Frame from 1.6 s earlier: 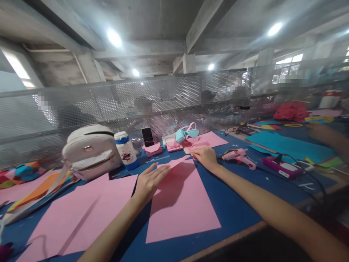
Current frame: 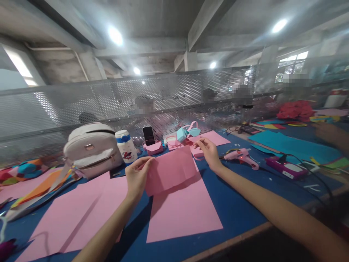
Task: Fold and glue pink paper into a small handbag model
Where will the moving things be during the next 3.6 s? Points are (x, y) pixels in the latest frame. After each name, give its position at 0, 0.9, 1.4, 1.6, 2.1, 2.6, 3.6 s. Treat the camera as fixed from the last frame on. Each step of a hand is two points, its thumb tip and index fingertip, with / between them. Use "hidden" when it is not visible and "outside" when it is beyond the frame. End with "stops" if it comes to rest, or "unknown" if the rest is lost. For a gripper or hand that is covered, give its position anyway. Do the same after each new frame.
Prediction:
pink paper sheet with multiple creases: (171, 170) (178, 172) (183, 168) (180, 172) (167, 171) (184, 185) (189, 209)
left hand: (153, 159)/(153, 159) (151, 157)/(154, 159) (163, 172)/(170, 158) (159, 165)/(164, 163) (143, 157)/(143, 157) (160, 165)/(159, 150) (171, 187)/(174, 187)
right hand: (197, 140)/(195, 143) (191, 145)/(192, 149) unknown

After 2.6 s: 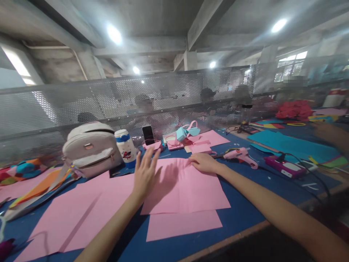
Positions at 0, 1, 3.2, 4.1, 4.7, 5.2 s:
pink paper sheet with multiple creases: (184, 185) (189, 209) (186, 206) stops
black smartphone with white and red display: hidden hidden (125, 191) (129, 188) (130, 188) (129, 184)
large pink paper sheet with one crease: (85, 212) (85, 212) (81, 196) stops
left hand: (160, 165)/(159, 150) (171, 186)/(174, 186) (114, 184)/(115, 179) (128, 190)/(120, 179) (129, 199)/(117, 177) (129, 194)/(117, 175)
right hand: (192, 163)/(188, 165) (187, 179)/(182, 181) (122, 183)/(128, 168) (125, 198)/(129, 167) (133, 168)/(135, 166) (138, 172)/(137, 168)

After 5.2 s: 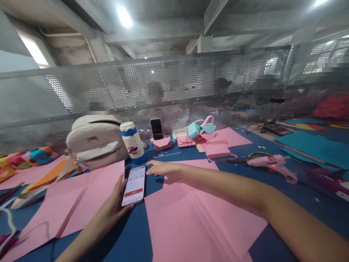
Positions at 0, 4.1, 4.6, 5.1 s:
pink paper sheet with multiple creases: (201, 220) (202, 218) (211, 224) (204, 225)
right hand: (144, 174)/(143, 168) (235, 211)/(225, 182) (230, 212)/(227, 178) (208, 208)/(203, 189)

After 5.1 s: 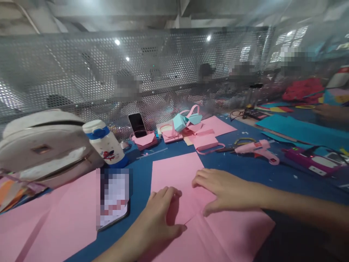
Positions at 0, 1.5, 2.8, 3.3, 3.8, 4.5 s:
pink paper sheet with multiple creases: (199, 227) (191, 220) (184, 194) (181, 183) (183, 184) (188, 196)
left hand: (179, 225)/(181, 200) (173, 194)/(177, 181) (164, 222)/(176, 203) unknown
right hand: (202, 213)/(195, 191) (188, 179)/(184, 175) (210, 210)/(214, 204) (202, 177)/(196, 180) (205, 192)/(196, 199) (248, 182)/(231, 181)

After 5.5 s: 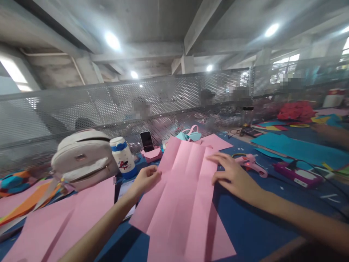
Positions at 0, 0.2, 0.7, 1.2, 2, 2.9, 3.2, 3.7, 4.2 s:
pink paper sheet with multiple creases: (180, 195) (185, 197) (190, 208) (190, 213) (189, 204) (191, 214) (191, 215) (191, 219) (193, 220)
left hand: (165, 170)/(161, 177) (164, 179)/(161, 184) (170, 193)/(165, 199) (161, 201)/(180, 194) (158, 203)/(170, 190) (188, 244)/(195, 218) (186, 246)/(194, 220) (186, 247)/(195, 219) (182, 248)/(197, 220)
right hand: (220, 177)/(215, 186) (213, 173)/(209, 168) (204, 185)/(202, 181) (206, 189)/(195, 194) (221, 185)/(207, 189) (197, 211)/(184, 193) (177, 211)/(165, 199) (175, 210)/(165, 200) (211, 197)/(204, 189)

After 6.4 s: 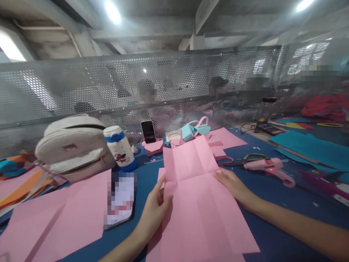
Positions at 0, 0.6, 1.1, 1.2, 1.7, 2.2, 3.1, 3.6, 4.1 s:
left hand: (175, 192)/(170, 172) (173, 187)/(174, 175) (176, 188)/(175, 180) (175, 187)/(176, 182) (176, 191)/(174, 189) (175, 190)/(172, 182) (176, 189)/(174, 184) (176, 190)/(174, 188) (176, 191)/(175, 191)
right hand: (211, 171)/(208, 178) (209, 176)/(205, 179) (209, 176)/(203, 178) (208, 177)/(203, 179) (210, 179)/(205, 182) (209, 181)/(206, 184) (210, 181)/(206, 184) (210, 180)/(211, 188) (210, 182)/(212, 189)

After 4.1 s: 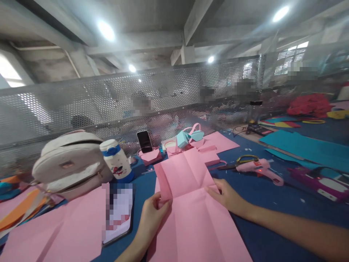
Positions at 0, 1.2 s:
pink paper sheet with multiple creases: (193, 205) (198, 212)

